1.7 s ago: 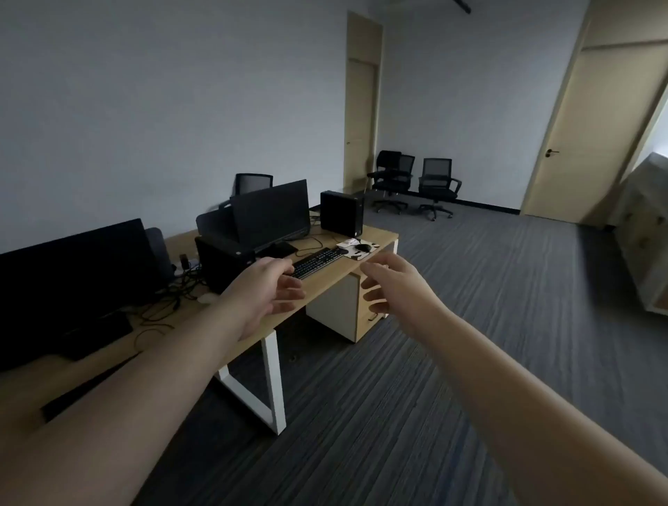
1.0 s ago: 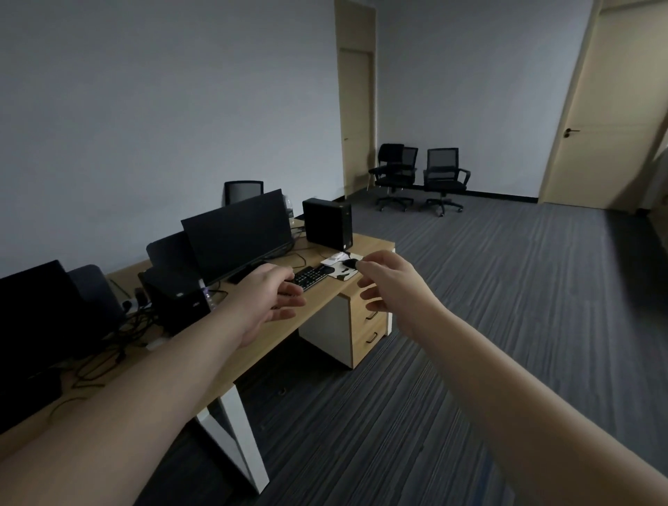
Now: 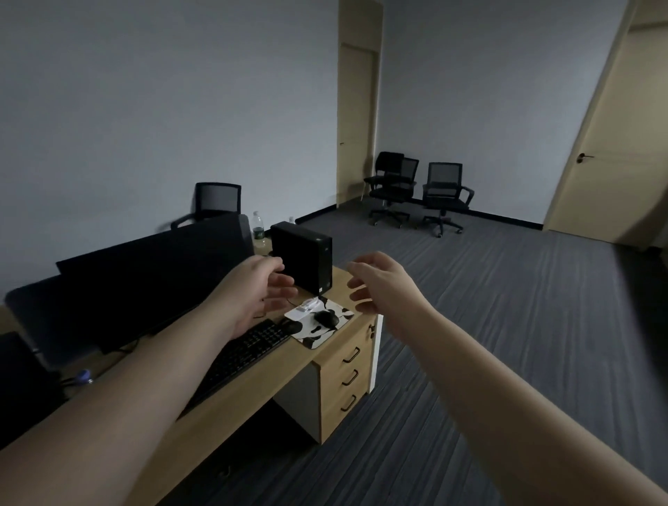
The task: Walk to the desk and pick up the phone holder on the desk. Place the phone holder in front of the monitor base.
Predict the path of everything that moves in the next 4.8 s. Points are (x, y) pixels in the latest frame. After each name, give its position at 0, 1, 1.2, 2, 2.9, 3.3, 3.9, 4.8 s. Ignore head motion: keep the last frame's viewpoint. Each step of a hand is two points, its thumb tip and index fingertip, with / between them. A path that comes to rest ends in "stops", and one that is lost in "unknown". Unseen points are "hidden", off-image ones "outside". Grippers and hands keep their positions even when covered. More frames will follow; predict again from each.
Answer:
left hand: (278, 261)/(286, 269) (359, 211)/(354, 217) (351, 216)/(347, 222) (298, 193)/(295, 199) (289, 196)/(283, 202) (277, 222)/(275, 226) (285, 284)/(287, 284) (293, 312)/(285, 313)
right hand: (348, 265)/(348, 265) (396, 204)/(393, 205) (385, 207)/(382, 208) (326, 187)/(322, 189) (307, 192)/(305, 194) (302, 214)/(300, 215) (310, 273)/(308, 274) (314, 304)/(309, 303)

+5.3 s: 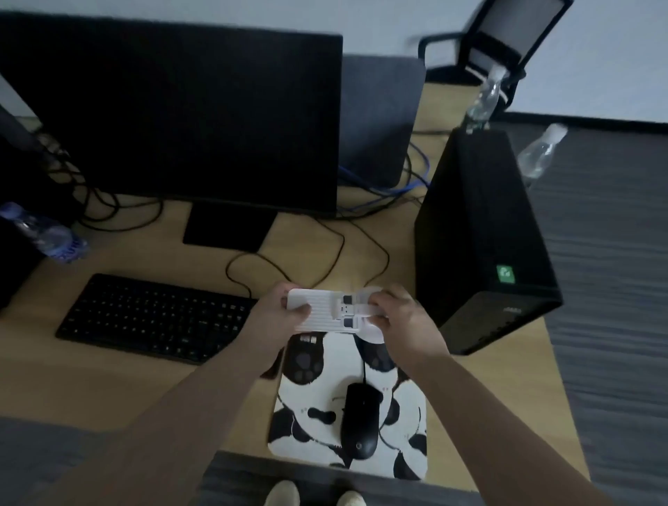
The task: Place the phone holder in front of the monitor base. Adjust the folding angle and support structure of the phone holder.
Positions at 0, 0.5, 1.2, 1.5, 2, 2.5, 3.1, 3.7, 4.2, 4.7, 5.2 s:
white folding phone holder: (339, 311) (289, 216) (280, 211) (286, 241) (294, 250) (292, 253) (292, 255) (294, 256) (294, 255) (293, 250) (303, 242)
left hand: (307, 308)/(305, 296) (245, 204)/(245, 187) (250, 198)/(253, 185) (260, 231)/(262, 220) (273, 246)/(270, 234) (270, 246)/(266, 233) (261, 239)/(250, 236) (241, 230)/(237, 233) (264, 242)/(259, 241) (260, 235)/(264, 225) (293, 218)/(291, 203)
right hand: (380, 313)/(372, 310) (336, 224)/(329, 218) (318, 216)/(316, 214) (317, 246)/(314, 245) (322, 254)/(318, 251) (318, 258)/(315, 256) (317, 262)/(321, 245) (326, 263)/(333, 247) (319, 270)/(321, 254) stops

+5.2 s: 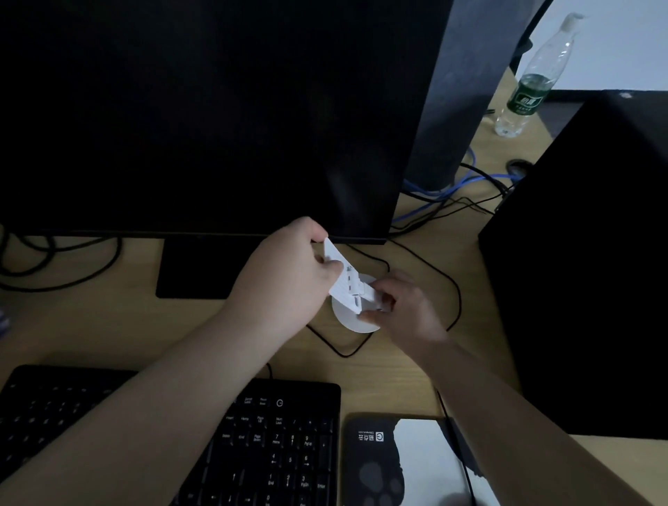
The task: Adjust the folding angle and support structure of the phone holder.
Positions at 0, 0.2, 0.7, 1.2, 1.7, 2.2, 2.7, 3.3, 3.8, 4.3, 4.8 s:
white folding phone holder: (349, 287) (354, 285) (340, 294) (316, 305) (329, 306) (352, 291) (350, 289) (350, 277) stops
left hand: (337, 256)/(327, 230) (355, 249)/(342, 228) (314, 290)/(319, 261) (291, 294)/(302, 291) (312, 290)/(302, 302) (326, 285)/(325, 290) (336, 269)/(327, 280) (341, 235)/(340, 256) (333, 269)/(344, 289) (334, 265)/(345, 299) (334, 266)/(344, 301)
right hand: (360, 318)/(366, 301) (360, 317)/(372, 305) (366, 318)/(362, 299) (353, 299)/(354, 288) (341, 323)/(343, 291) (353, 309)/(358, 281) (352, 316)/(357, 283) (361, 308)/(357, 289) (379, 306)/(368, 296) (359, 289)/(357, 298) (362, 324)/(360, 306)

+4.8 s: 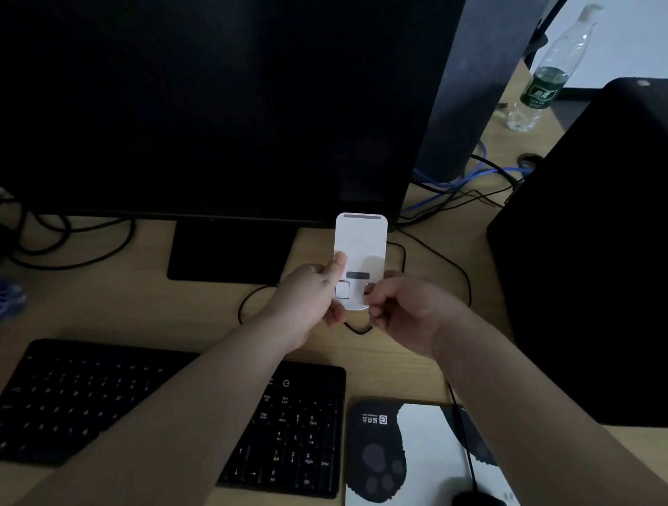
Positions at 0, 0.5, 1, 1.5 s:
left hand: (343, 251)/(351, 286) (346, 296)/(353, 295) (340, 254)/(340, 271) (343, 265)/(345, 284)
right hand: (369, 308)/(368, 291) (373, 268)/(364, 284) (375, 266)/(368, 271) (375, 263)/(370, 271)

